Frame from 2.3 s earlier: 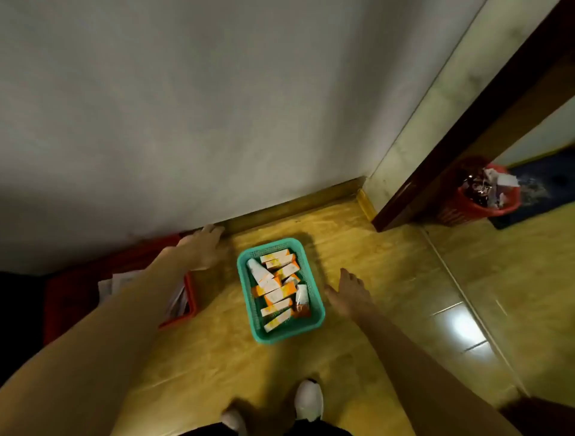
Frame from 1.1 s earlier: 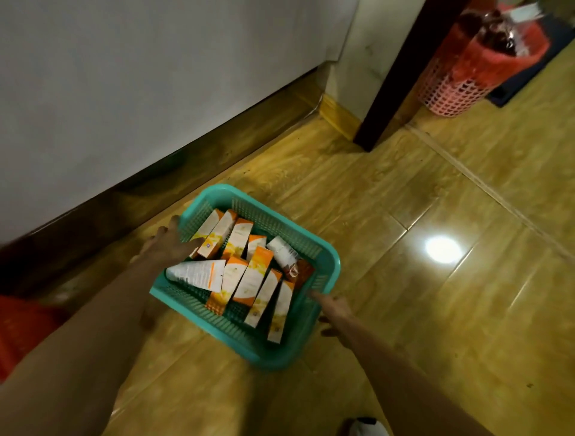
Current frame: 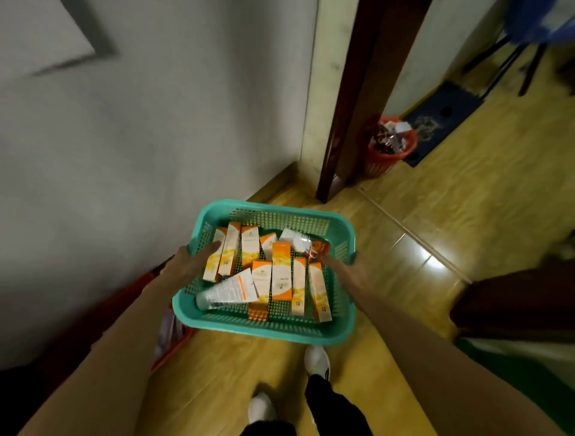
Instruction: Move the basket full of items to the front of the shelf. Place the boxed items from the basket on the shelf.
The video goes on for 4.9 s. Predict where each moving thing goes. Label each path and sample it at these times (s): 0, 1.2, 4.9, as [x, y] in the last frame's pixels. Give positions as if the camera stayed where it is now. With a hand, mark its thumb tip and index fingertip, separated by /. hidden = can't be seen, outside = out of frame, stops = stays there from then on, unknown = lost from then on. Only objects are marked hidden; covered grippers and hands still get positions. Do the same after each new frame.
teal plastic basket: [265, 272] outside outside
left hand: [218, 243]/[207, 263] outside outside

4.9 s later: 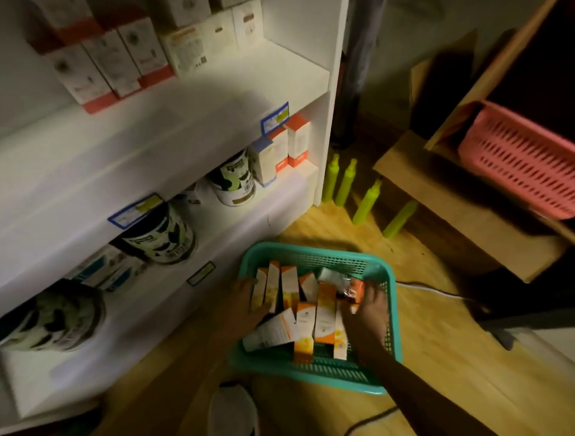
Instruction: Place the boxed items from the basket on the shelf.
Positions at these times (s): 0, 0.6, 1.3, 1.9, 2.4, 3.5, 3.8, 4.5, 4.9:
orange and white box: [305, 332] [305, 332] [306, 331] [196, 234] hidden hidden hidden hidden hidden
orange and white box: [325, 313] [326, 316] [330, 333] [261, 223] outside outside outside stops
left hand: [278, 299]/[260, 283] [305, 323]/[305, 293] [306, 335]/[306, 315] [181, 240]/[166, 193] unknown
right hand: [341, 298]/[367, 283] [318, 316]/[331, 284] [324, 327]/[327, 307] [252, 224]/[259, 176] unknown

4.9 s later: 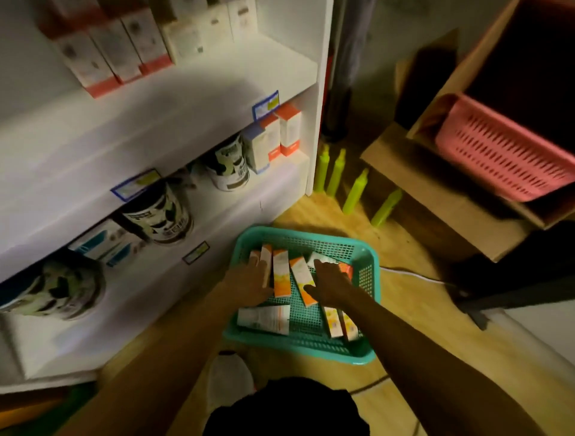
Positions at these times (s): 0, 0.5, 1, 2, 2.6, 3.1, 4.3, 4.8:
orange and white box: [266, 265] [267, 260] [267, 261] [264, 271] [235, 224] [56, 101] outside outside
orange and white box: [304, 280] [300, 273] [300, 271] [305, 266] [289, 221] [128, 89] outside outside
left hand: [279, 284]/[265, 251] [274, 280]/[267, 249] [270, 277]/[262, 248] [265, 265]/[265, 247] [223, 221]/[231, 180] outside unknown
right hand: [306, 285]/[320, 260] [294, 287]/[309, 269] [294, 285]/[307, 266] [294, 278]/[309, 238] [280, 228]/[291, 177] [12, 52]/outside unknown

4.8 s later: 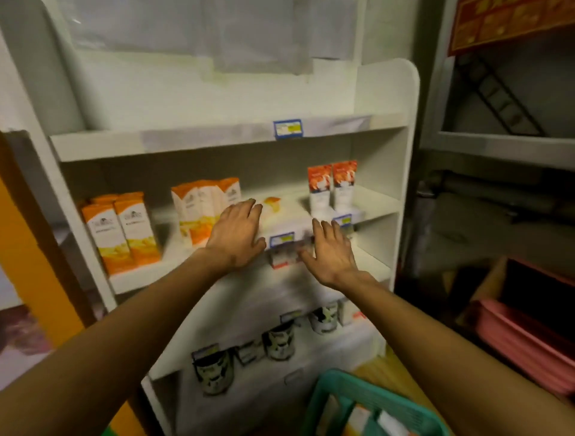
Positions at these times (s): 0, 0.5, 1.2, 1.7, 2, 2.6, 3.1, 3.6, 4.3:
orange and white box: [328, 415] [328, 415] [328, 415] outside outside [315, 382] [299, 317] [244, 235] [215, 212]
orange and white box: [357, 420] [357, 420] [357, 420] [351, 434] [351, 433] [343, 385] [325, 321] [269, 230] [235, 208]
left hand: [266, 240]/[259, 204] [351, 351]/[345, 322] [336, 412]/[337, 394] [337, 416]/[337, 393] [336, 412]/[341, 395] [316, 369]/[323, 347] [299, 309]/[304, 281] [241, 228]/[243, 195] [210, 197]/[210, 173]
right hand: [299, 245]/[318, 217] [386, 339]/[403, 321] [356, 414]/[371, 400] [346, 427]/[364, 409] [348, 425]/[364, 409] [340, 375]/[347, 359] [319, 309]/[320, 288] [263, 213]/[268, 192] [227, 188]/[228, 172]

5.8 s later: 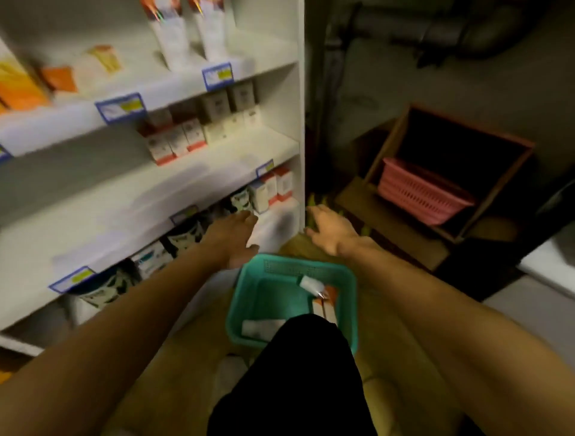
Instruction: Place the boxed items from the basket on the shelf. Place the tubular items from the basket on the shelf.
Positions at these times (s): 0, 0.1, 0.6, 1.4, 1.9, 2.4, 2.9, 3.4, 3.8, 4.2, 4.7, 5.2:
white tube with orange stripe: [263, 329] [263, 329] [263, 329] [268, 320] [249, 268] [207, 213] [106, 100] [49, 45] [68, 52] [84, 53] [100, 57] [104, 53]
red and white tube: [318, 289] [318, 289] [318, 289] [299, 293] [272, 258] [246, 200] [170, 96] outside [125, 13] [119, 12] [138, 32] [128, 30]
left hand: [260, 246]/[253, 221] [263, 270]/[259, 246] [267, 313]/[263, 300] [263, 321]/[261, 314] [249, 270]/[245, 254] [202, 216]/[192, 201] [87, 88]/[62, 64] [11, 13]/outside [28, 17]/outside [45, 18]/outside [70, 29]/[51, 16] [75, 25]/[49, 9]
right hand: [305, 231]/[308, 210] [310, 248]/[311, 230] [300, 297]/[309, 283] [294, 299]/[296, 285] [266, 256]/[277, 251] [233, 190]/[252, 180] [138, 60]/[172, 51] outside outside/[129, 2] [103, 15]/[112, 18] [110, 54]/[140, 13] [106, 57]/[128, 6]

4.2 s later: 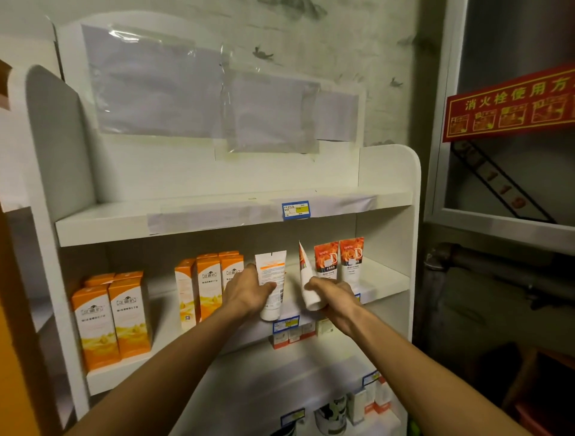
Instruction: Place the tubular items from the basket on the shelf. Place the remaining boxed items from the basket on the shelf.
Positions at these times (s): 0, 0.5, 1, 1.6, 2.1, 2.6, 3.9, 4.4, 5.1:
orange and white box: outside outside outside outside outside outside outside outside [295, 384]
orange and white box: outside outside outside outside outside outside outside outside [327, 379]
left hand: [273, 281]/[264, 268] [277, 281]/[268, 270] [279, 277]/[268, 266] [295, 287]/[263, 265] [342, 381]/[315, 352] outside outside outside [307, 353]/[298, 332]
right hand: [306, 287]/[307, 284] [293, 295]/[315, 272] [288, 293]/[308, 266] [321, 302]/[331, 284] [366, 392]/[377, 366] outside outside outside [320, 354]/[326, 323]

